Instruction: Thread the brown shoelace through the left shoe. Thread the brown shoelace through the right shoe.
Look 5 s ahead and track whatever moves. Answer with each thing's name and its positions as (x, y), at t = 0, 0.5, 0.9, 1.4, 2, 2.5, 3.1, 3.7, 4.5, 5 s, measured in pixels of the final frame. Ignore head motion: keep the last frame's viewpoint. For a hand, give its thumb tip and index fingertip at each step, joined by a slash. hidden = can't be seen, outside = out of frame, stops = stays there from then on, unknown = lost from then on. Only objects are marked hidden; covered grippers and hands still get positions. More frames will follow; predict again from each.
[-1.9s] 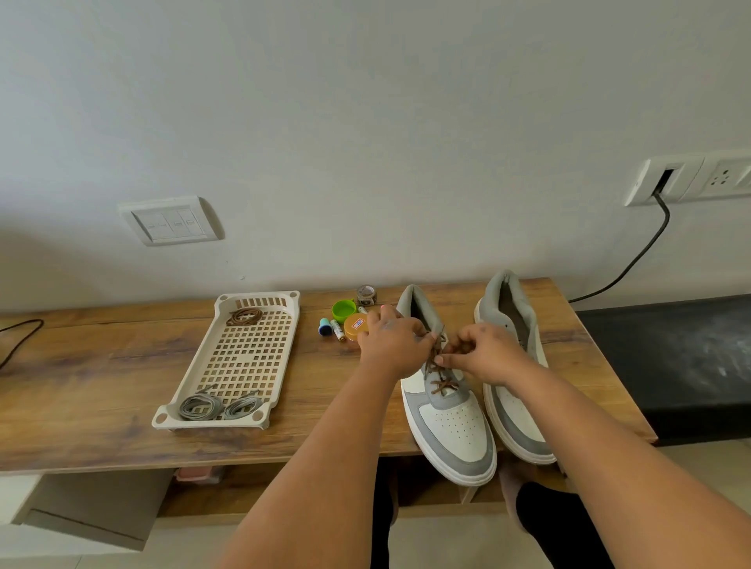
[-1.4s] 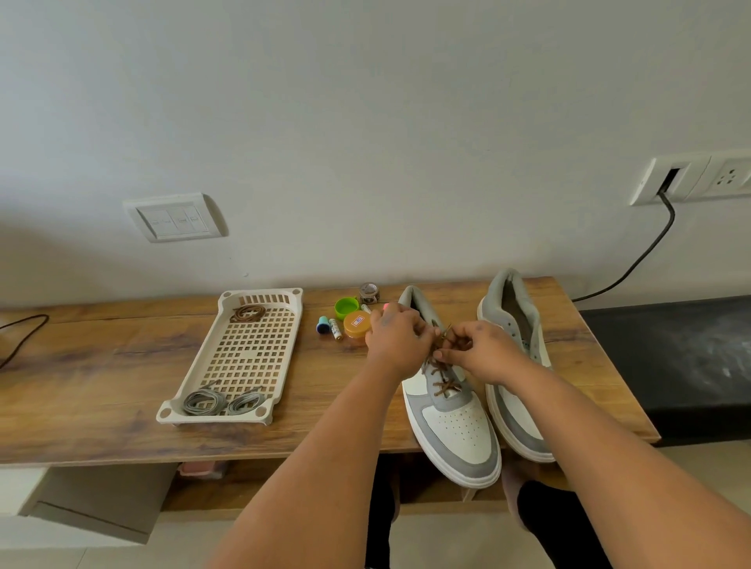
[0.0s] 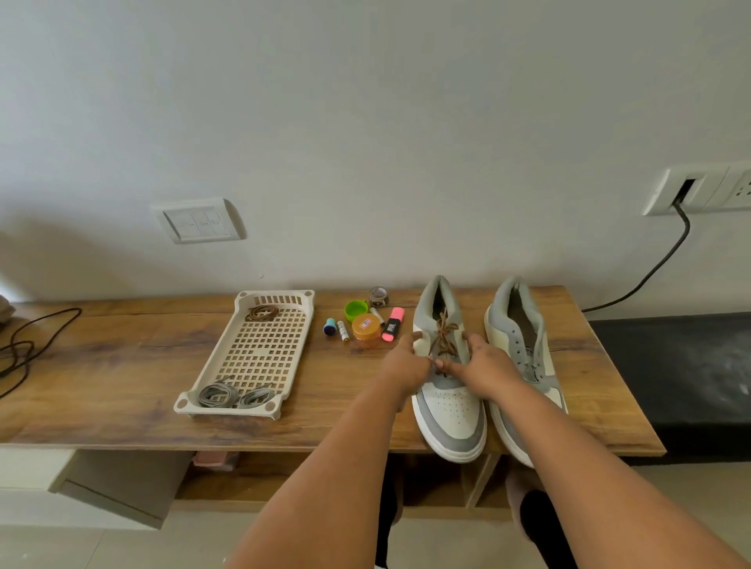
brown shoelace: (263, 312) (263, 312) (263, 312) (251, 314) (266, 288) (561, 318) (482, 321) (517, 365) (487, 306) (493, 310)
left hand: (431, 358)/(421, 331) (417, 344)/(420, 331) (271, 340)/(285, 323) (206, 361)/(201, 354) (230, 320)/(233, 324) (548, 336)/(559, 363) (417, 297)/(441, 310) (510, 342)/(496, 312) (372, 305)/(390, 303) (383, 281)/(401, 312)
right hand: (434, 357)/(462, 331) (459, 331)/(463, 332) (362, 345)/(367, 337) (264, 327)/(246, 320) (286, 305)/(259, 287) (581, 328)/(583, 311) (527, 335)/(517, 356) (501, 319)/(487, 307) (629, 311)/(614, 305) (598, 281)/(572, 307)

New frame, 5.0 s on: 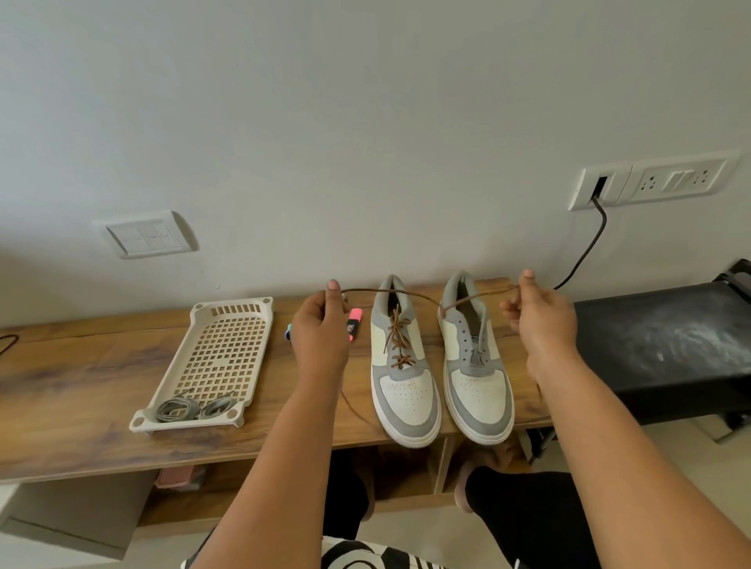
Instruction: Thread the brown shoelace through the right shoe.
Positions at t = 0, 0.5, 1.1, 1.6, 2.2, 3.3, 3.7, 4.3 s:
brown shoelace: (437, 303) (421, 311) (436, 320) (437, 319) (418, 294) (456, 333) (447, 316) (476, 331)
left hand: (330, 282)/(349, 310) (392, 295)/(396, 324) (432, 327)/(422, 314) (371, 293)/(388, 307) (332, 288)/(355, 292) (453, 324)/(464, 345) (412, 309)/(423, 329) (468, 323)/(477, 341)
right hand: (522, 270)/(503, 294) (432, 315)/(430, 322) (438, 312)/(434, 302) (490, 326)/(492, 300) (493, 300)/(487, 303) (457, 339)/(446, 322) (485, 308)/(477, 330) (482, 336)/(479, 323)

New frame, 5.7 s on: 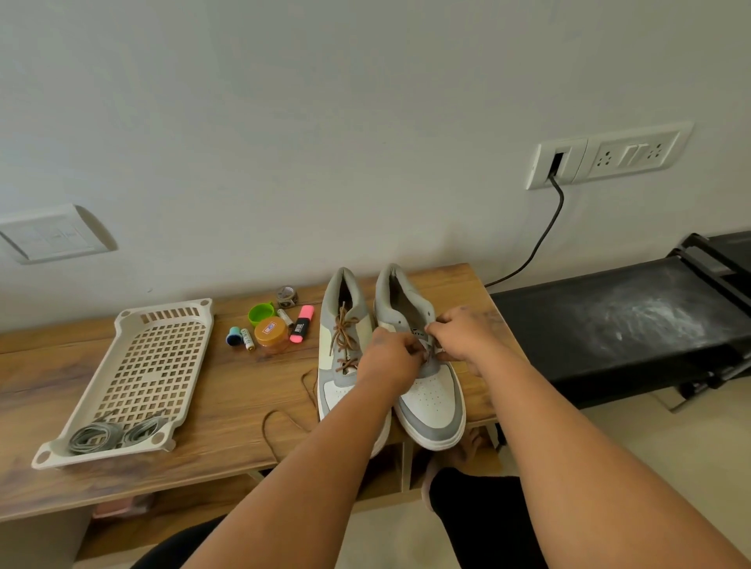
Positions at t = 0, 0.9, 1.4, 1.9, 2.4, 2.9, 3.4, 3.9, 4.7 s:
brown shoelace: (287, 417) (296, 427) (313, 431) (312, 432) (310, 431) (293, 428) (285, 424) (460, 386) (464, 335)
right hand: (427, 325)/(429, 331) (426, 326)/(429, 327) (425, 326)/(428, 329) (422, 328)/(424, 330) (425, 327)/(425, 329) (431, 349)/(446, 350) (444, 345)/(440, 359) (440, 339)/(449, 357) (511, 281)/(511, 291)

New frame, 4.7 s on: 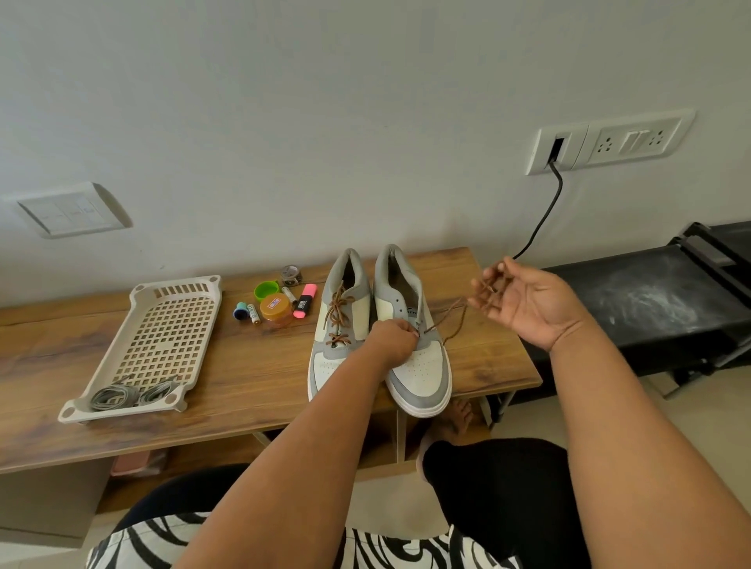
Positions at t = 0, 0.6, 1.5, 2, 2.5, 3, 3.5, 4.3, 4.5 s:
brown shoelace: (455, 311) (447, 352) (436, 324) (427, 353) (439, 357) (429, 339) (412, 331) (403, 332) (406, 333)
left hand: (413, 331)/(412, 337) (400, 302)/(411, 319) (373, 317)/(385, 336) (388, 299)/(384, 326) (415, 316)/(384, 318) (397, 320)/(392, 333) (396, 319)/(397, 325) (402, 338)/(395, 334) (403, 336)/(395, 334)
right hand: (500, 259)/(499, 267) (417, 303)/(400, 281) (479, 304)/(480, 301) (406, 311)/(396, 315) (419, 327)/(433, 327) (421, 323)/(421, 325) (412, 325)/(409, 329) (407, 330)/(400, 318) (406, 330)/(402, 320)

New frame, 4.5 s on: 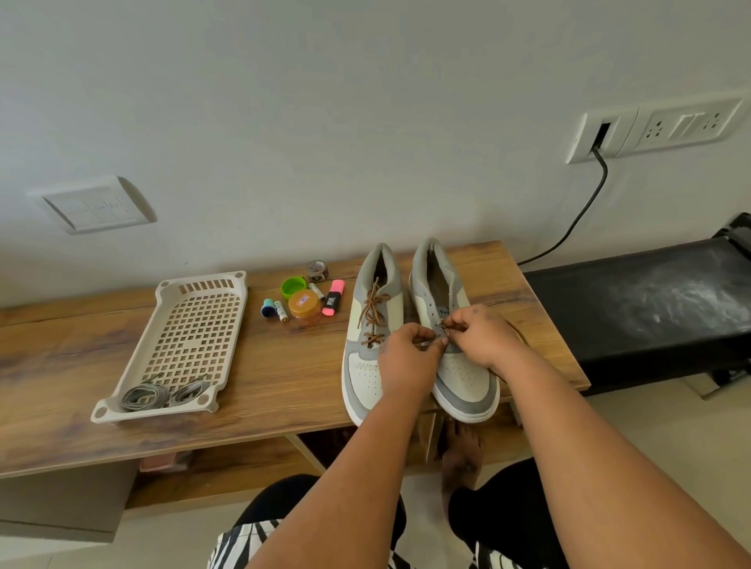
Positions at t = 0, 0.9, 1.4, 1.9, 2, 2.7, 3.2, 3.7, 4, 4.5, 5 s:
brown shoelace: (446, 333) (422, 331) (444, 331) (446, 338) (448, 335) (459, 335) (499, 301) (569, 287) (589, 247) (591, 232) (567, 228)
left hand: (444, 336)/(434, 334) (381, 271)/(389, 278) (440, 326)/(427, 336) (426, 303)/(407, 319) (439, 321)/(417, 326) (438, 331)/(430, 341) (416, 261)/(427, 296) (559, 45)/(492, 65) outside/(624, 13) outside outside
right hand: (446, 329)/(440, 319) (447, 330)/(441, 319) (454, 328)/(440, 319) (489, 316)/(469, 308) (474, 324)/(465, 315) (480, 314)/(480, 320) (515, 266)/(492, 274) (633, 111)/(599, 113) outside outside outside

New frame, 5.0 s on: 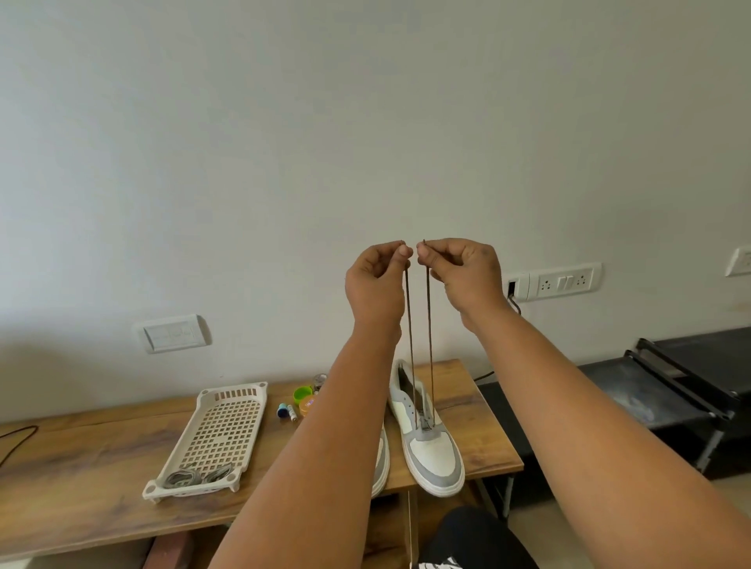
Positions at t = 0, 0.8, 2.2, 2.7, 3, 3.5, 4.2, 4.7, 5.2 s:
brown shoelace: (422, 340) (421, 339) (413, 432) (411, 426) (415, 424) (403, 428) (396, 409) (409, 433) (399, 419)
left hand: (404, 253)/(404, 248) (409, 248)/(408, 244) (414, 432)/(402, 417) (407, 419)/(408, 421) (408, 416)/(407, 420) (387, 393)/(388, 401) (370, 380)/(372, 385) (408, 416)/(402, 420) (390, 403)/(395, 414)
right hand: (420, 249)/(419, 243) (422, 245)/(422, 243) (418, 420)/(415, 421) stops

